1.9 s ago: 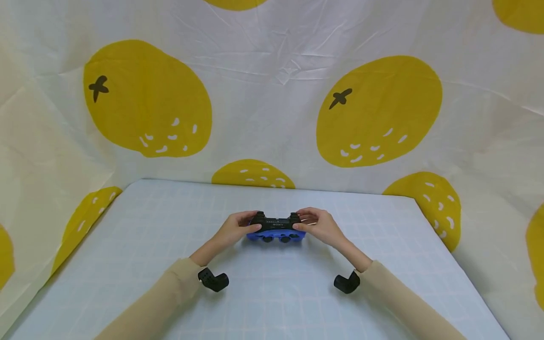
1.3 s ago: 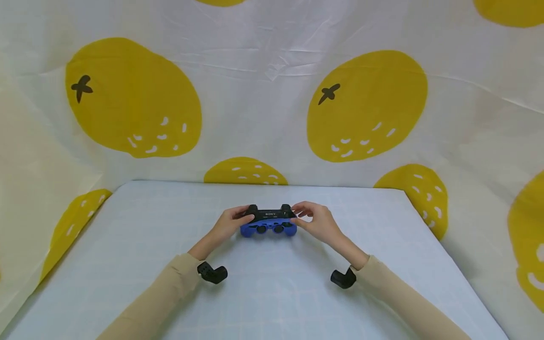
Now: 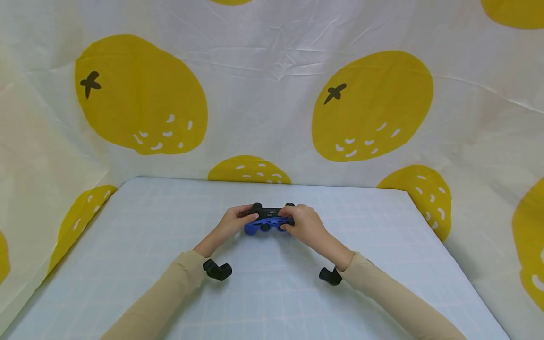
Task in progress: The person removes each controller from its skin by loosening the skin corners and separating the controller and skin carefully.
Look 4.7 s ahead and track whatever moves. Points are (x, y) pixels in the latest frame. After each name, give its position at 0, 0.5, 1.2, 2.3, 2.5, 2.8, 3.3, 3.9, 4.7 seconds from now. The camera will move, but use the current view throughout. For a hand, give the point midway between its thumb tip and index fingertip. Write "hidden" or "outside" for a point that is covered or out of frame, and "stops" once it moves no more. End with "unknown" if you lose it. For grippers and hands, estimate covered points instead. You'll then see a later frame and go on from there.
blue silicone controller skin: (269, 224) (269, 225) (268, 229) (269, 229) (269, 228) (270, 227) (259, 227) (259, 228) (261, 233)
right hand: (279, 223) (278, 222) (280, 230) (284, 234) (285, 232) (279, 232) (267, 226) (264, 227) (265, 239)

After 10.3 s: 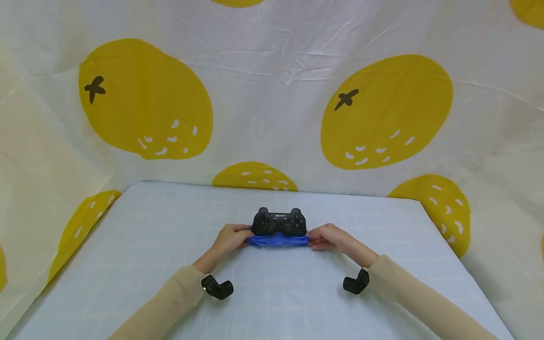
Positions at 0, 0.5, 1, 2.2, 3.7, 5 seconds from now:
right hand: (306, 238) (306, 243) (306, 240) (305, 233) (303, 240) (298, 247)

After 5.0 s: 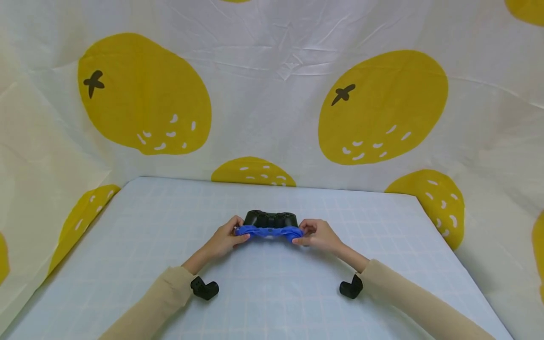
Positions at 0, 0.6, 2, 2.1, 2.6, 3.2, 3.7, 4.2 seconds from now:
blue silicone controller skin: (269, 231) (267, 234) (264, 234) (264, 235) (263, 238) (260, 239) stops
left hand: (244, 234) (242, 237) (239, 240) (239, 240) (238, 243) (235, 242) stops
right hand: (295, 241) (293, 242) (289, 243) (289, 244) (288, 246) (286, 245) (282, 249) (277, 251)

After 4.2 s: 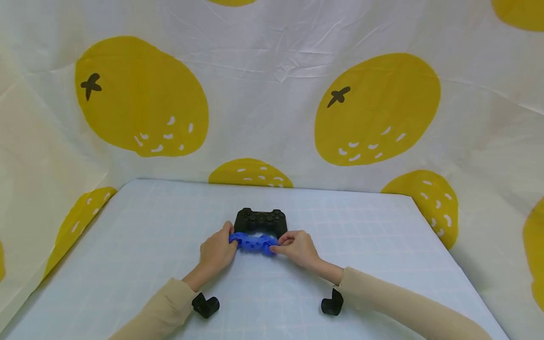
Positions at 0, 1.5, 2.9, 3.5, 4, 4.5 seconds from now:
blue silicone controller skin: (255, 243) (273, 251) (274, 251) (275, 247) (274, 238) (275, 237)
left hand: (232, 240) (252, 252) (257, 241) (254, 241) (243, 233) (243, 242)
right hand: (274, 251) (296, 247) (295, 243) (294, 235) (297, 232) (300, 230)

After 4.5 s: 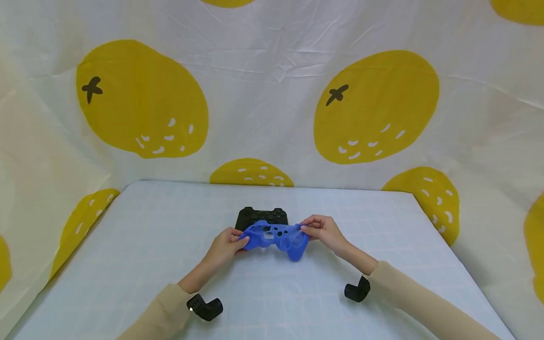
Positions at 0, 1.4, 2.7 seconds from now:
blue silicone controller skin: (275, 236) (275, 247) (320, 229)
left hand: (244, 241) (250, 243) (295, 224)
right hand: (301, 228) (298, 232) (343, 228)

